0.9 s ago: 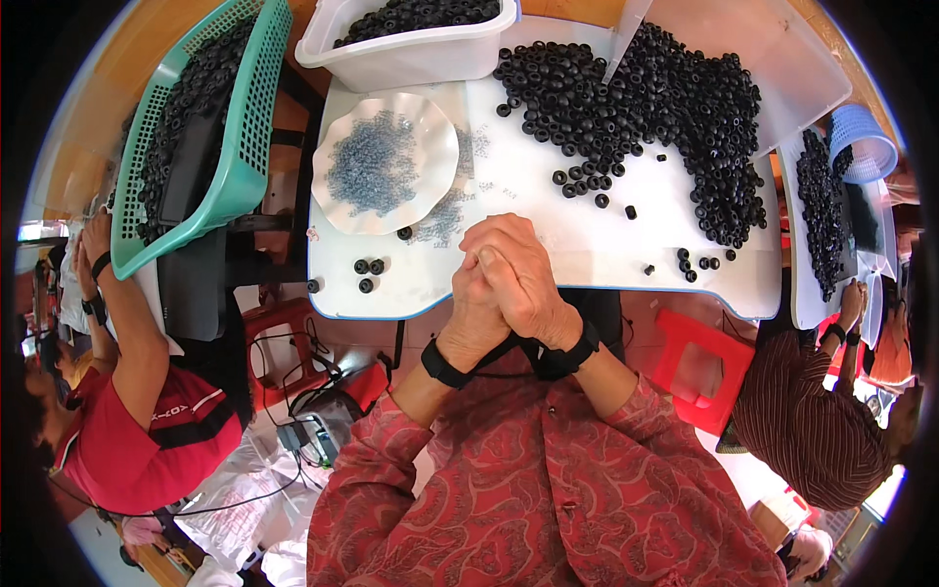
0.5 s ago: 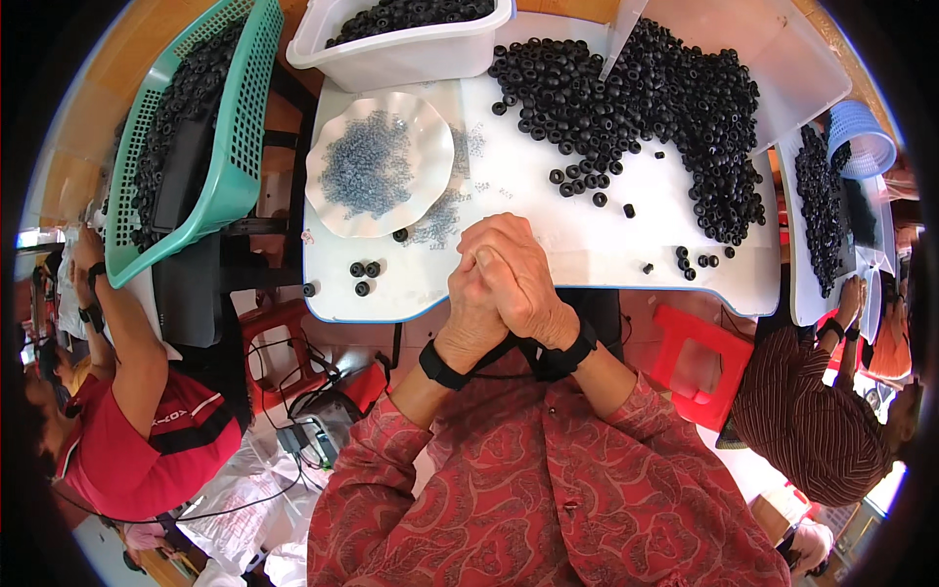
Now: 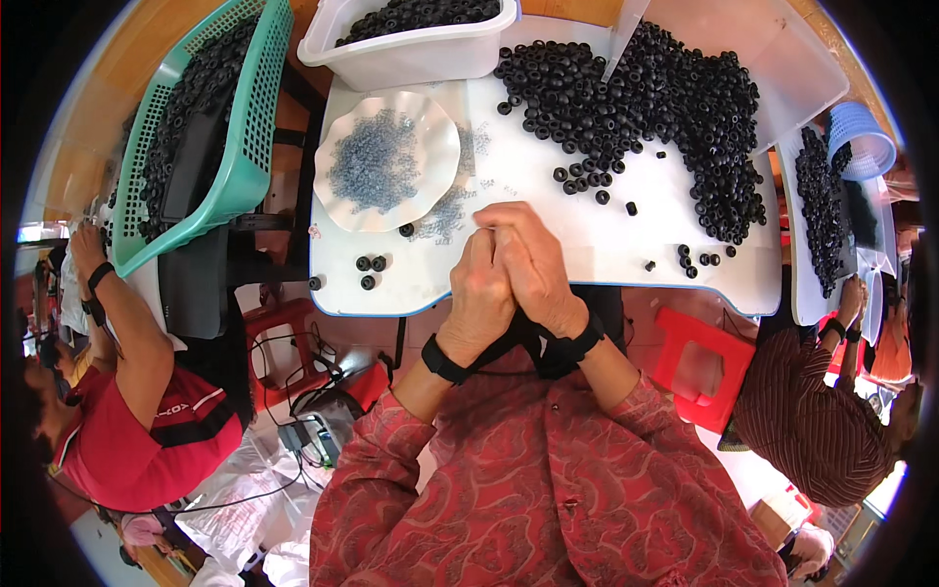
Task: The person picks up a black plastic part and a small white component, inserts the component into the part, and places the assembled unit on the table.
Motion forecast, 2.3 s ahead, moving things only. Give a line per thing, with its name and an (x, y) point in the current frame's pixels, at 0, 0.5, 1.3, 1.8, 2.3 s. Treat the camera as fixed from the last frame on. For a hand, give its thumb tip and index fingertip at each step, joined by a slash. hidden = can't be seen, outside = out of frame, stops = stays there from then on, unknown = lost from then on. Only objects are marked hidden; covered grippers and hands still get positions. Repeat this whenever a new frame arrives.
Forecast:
left hand: (515, 262)/(514, 243) (498, 249)/(507, 228) (489, 256)/(509, 232) (511, 262)/(500, 244) (513, 266)/(503, 245)
right hand: (508, 237)/(484, 234) (572, 231)/(562, 230) (564, 231)/(555, 229) (466, 254)/(457, 241) (473, 250)/(462, 251)

